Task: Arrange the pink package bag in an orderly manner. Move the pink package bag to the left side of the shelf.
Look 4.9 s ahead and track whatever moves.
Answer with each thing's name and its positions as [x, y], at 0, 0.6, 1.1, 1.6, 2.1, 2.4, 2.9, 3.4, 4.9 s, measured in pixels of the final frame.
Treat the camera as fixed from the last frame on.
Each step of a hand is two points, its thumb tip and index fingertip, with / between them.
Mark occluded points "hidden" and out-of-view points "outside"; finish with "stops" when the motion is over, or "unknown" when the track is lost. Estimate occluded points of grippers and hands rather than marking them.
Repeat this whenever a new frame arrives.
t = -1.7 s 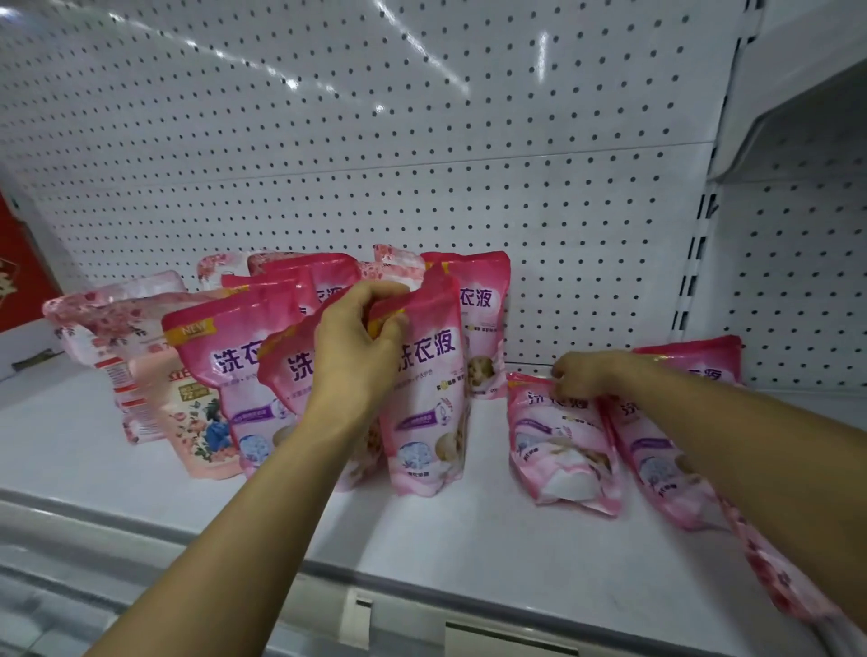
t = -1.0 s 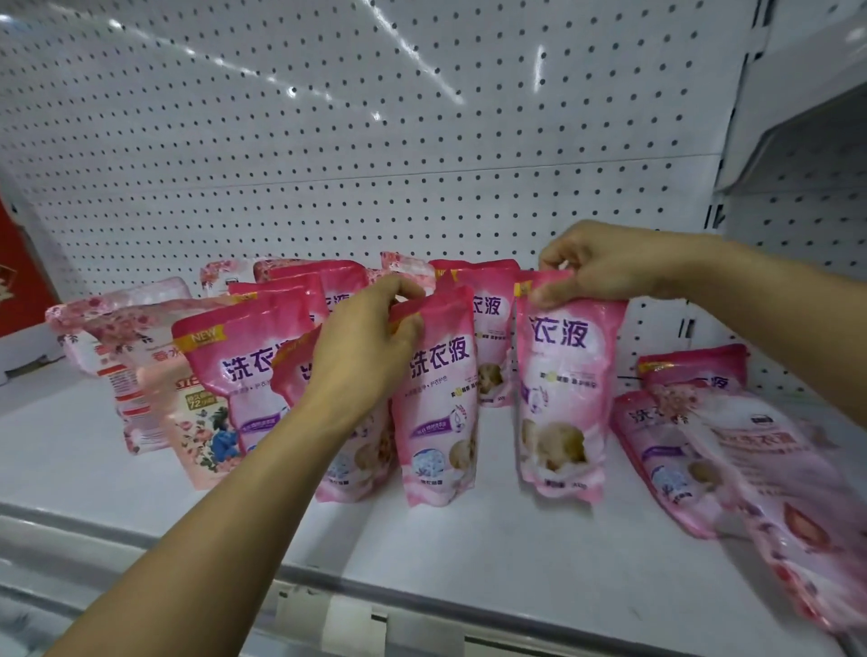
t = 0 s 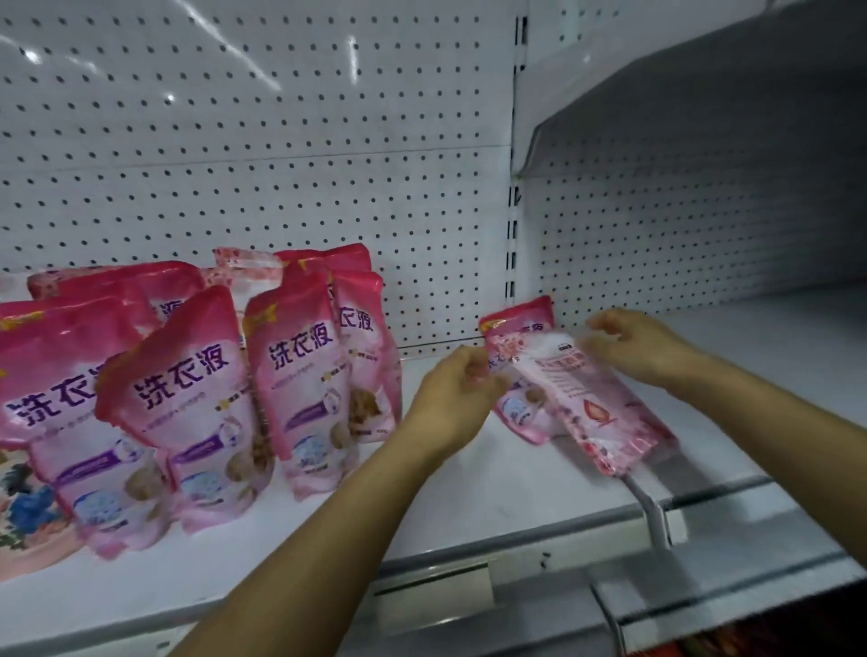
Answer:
pale pink floral pouch: [585, 400] [572, 332] [431, 292] [415, 265] stops
pink detergent pouch: [526, 404] [526, 404] [526, 404] [535, 393] [544, 402] [499, 334] [446, 331] [448, 307] [450, 347]
pink detergent pouch: [520, 322] [520, 322] [520, 322] [520, 322] [520, 322] [557, 342] [543, 352] [542, 309] [335, 442]
left hand: [507, 375]/[501, 366] [506, 261]/[518, 273] [473, 365]/[451, 348] [501, 367]/[501, 366] [500, 341]/[506, 360] [474, 269]/[484, 282] [430, 266]/[404, 247] [569, 337]/[500, 287] [347, 452]/[333, 426]
right hand: [574, 337]/[581, 330] [571, 271]/[567, 279] [437, 251]/[437, 264] [511, 336]/[515, 335] [539, 342]/[555, 353] [555, 314]/[558, 317] [538, 315]/[538, 323] [574, 232]/[550, 233] [430, 389]/[455, 363]

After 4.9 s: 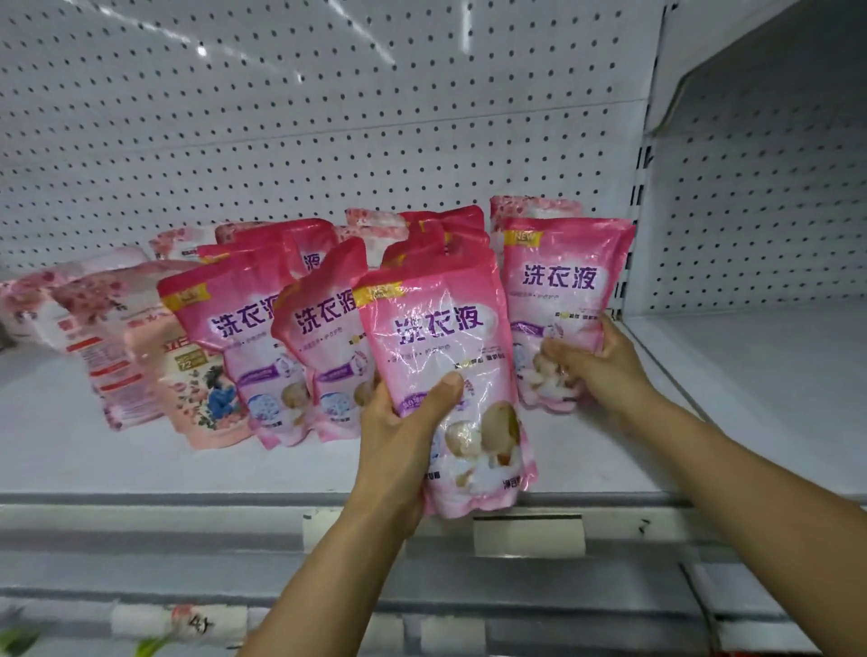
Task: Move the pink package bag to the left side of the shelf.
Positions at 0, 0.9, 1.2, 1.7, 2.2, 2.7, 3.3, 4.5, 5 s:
pink detergent pouch: [561, 309] outside outside outside outside outside [71, 311] [93, 300] [91, 296]
pink detergent pouch: [447, 382] [412, 594] outside outside outside [32, 391] [170, 326] [156, 312] [139, 305]
left hand: [461, 389]/[448, 366] outside outside outside outside outside [22, 313]/[36, 306] outside [67, 314]/[88, 300]
right hand: [536, 348]/[563, 326] outside outside outside outside outside outside/[42, 309] [65, 280]/[91, 261] [21, 353]/[4, 338]

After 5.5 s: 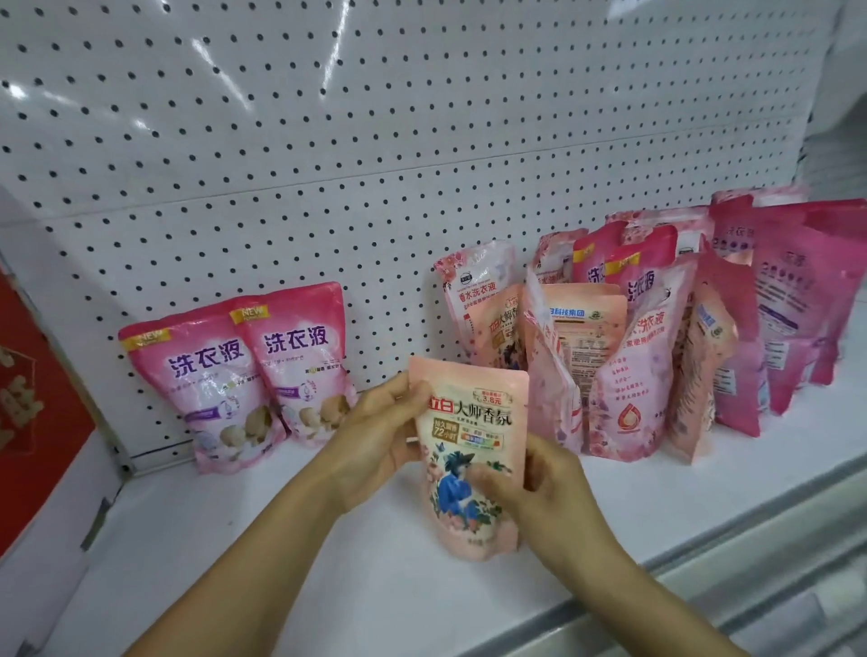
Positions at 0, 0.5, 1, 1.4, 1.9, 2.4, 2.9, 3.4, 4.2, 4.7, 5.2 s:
pink detergent pouch: [830, 291] [830, 291] [830, 291] [830, 291] [830, 291] [830, 291] [830, 291] [830, 291] [834, 288] [831, 294] outside
pink detergent pouch: [806, 274] [806, 274] [806, 274] [806, 274] [806, 274] [806, 274] [806, 274] [806, 274] [818, 271] [850, 279] outside
peach illustrated pouch: [470, 458] [626, 475] [714, 482] outside outside outside outside stops
peach illustrated pouch: [499, 329] [486, 353] [502, 463] outside outside outside outside outside stops
left hand: [423, 380]/[452, 389] [481, 335]/[486, 344] [445, 390]/[467, 410] outside outside outside outside outside [842, 293]/[834, 312] outside/[802, 303] outside
right hand: [470, 475]/[470, 429] [630, 480]/[619, 463] [746, 469]/[731, 463] outside outside outside outside outside [835, 256]/[846, 269] outside/[847, 278] outside

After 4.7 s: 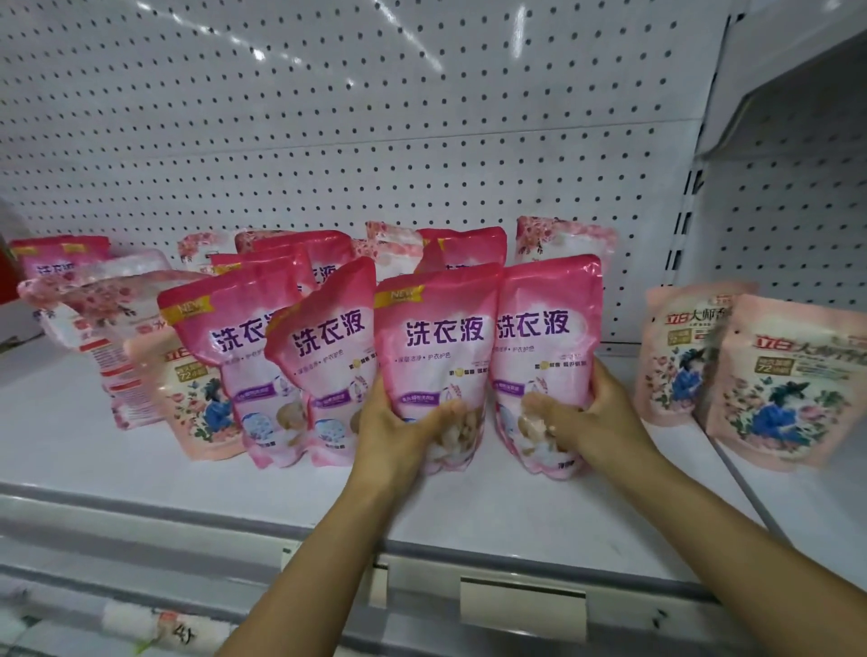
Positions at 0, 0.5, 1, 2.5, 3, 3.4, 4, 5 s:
pink detergent pouch: [436, 366] [437, 424] outside outside outside outside outside outside
pink detergent pouch: [545, 363] [585, 395] [458, 560] outside [10, 343] outside [59, 294] [133, 289]
left hand: [477, 408]/[429, 367] [474, 456]/[421, 412] outside outside outside outside outside [11, 256]/[4, 242]
right hand: [523, 399]/[542, 360] [578, 441]/[585, 380] [459, 650]/[474, 521] outside outside/[18, 307] outside [69, 247]/[68, 245] outside/[14, 279]

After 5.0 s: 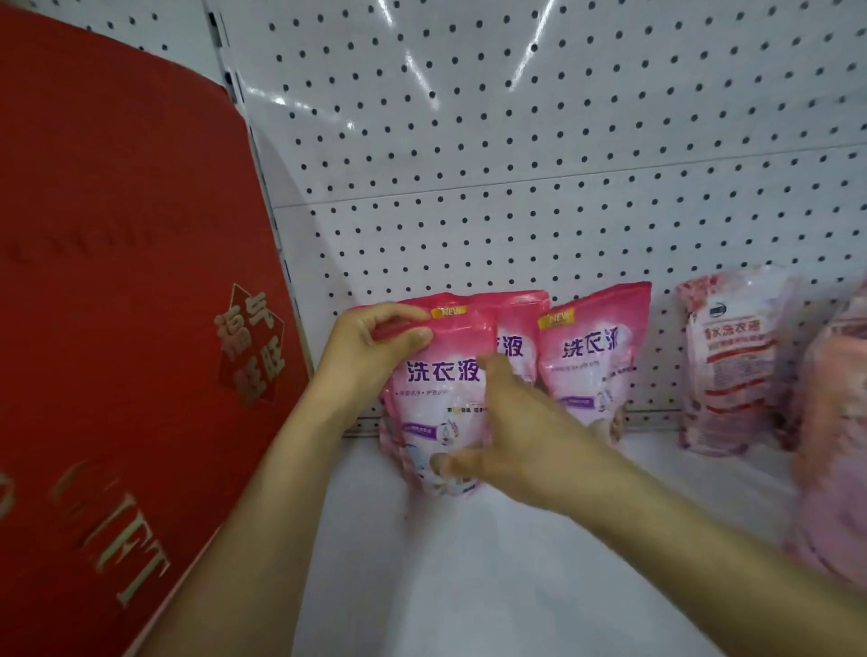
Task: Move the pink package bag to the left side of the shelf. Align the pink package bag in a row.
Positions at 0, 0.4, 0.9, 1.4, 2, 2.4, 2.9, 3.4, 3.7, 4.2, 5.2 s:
pink detergent pouch: [439, 402] [442, 406] [409, 401] stops
pale pink floral pouch: [833, 474] [833, 474] [833, 474] [833, 474] outside [792, 452] [788, 465] [793, 464] [716, 395] outside outside
left hand: [430, 336]/[430, 314] [429, 437]/[414, 393] [390, 428]/[380, 392] [514, 483]/[495, 425] outside [814, 538]/[832, 486] [816, 537]/[800, 481] [777, 425]/[789, 420] [696, 368]/[702, 375] outside/[864, 366] outside
right hand: [439, 468]/[465, 373] [451, 475]/[480, 441] [452, 483]/[446, 434] [587, 543]/[572, 513] outside outside outside outside outside outside outside

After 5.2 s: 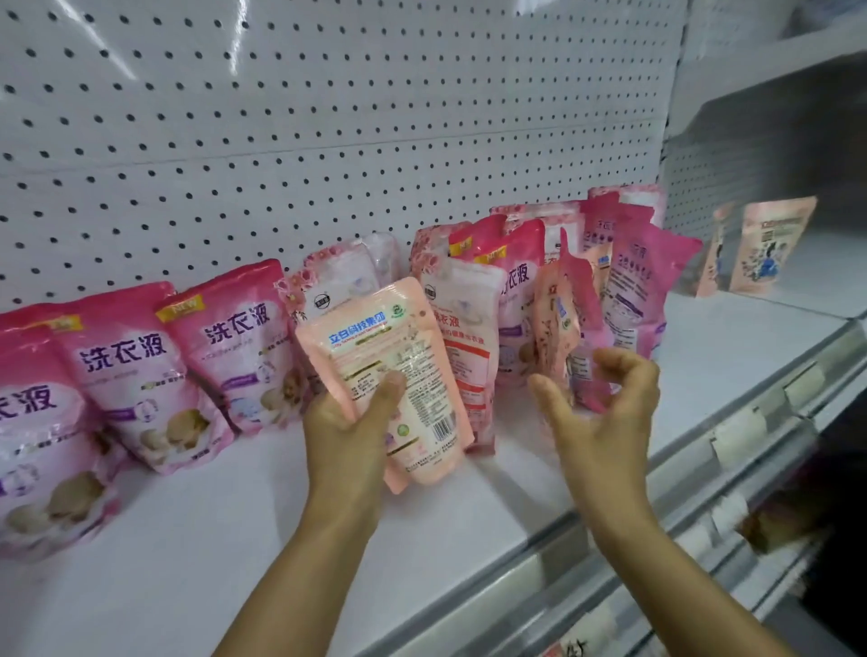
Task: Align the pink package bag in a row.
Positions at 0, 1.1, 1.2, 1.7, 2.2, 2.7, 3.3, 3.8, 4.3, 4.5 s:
peach illustrated pouch: [390, 385] outside outside [777, 262] [729, 254] [799, 238] stops
peach illustrated pouch: [555, 339] outside outside outside [781, 250] [849, 225] stops
pink detergent pouch: [643, 291] [643, 291] [643, 291] [643, 291] [643, 291] [643, 291] [648, 305] [666, 307] [641, 311] [644, 322]
pink detergent pouch: hidden [608, 266] [608, 266] [608, 266] [608, 266] [608, 266] [660, 263] [744, 264] [718, 271] [721, 271]
left hand: [398, 380]/[393, 363] outside outside [767, 257]/[764, 249] [721, 262]/[710, 252] [754, 266]/[731, 260] [649, 297]/[659, 331] [691, 316]/[674, 302] [681, 328]/[636, 309] [675, 327]/[629, 311]
right hand: [534, 379]/[588, 356] outside outside outside [789, 264]/[792, 250] [847, 216]/[835, 196] [659, 224]/[651, 223] [745, 228]/[736, 174] [708, 310]/[683, 264] [703, 299]/[687, 262]

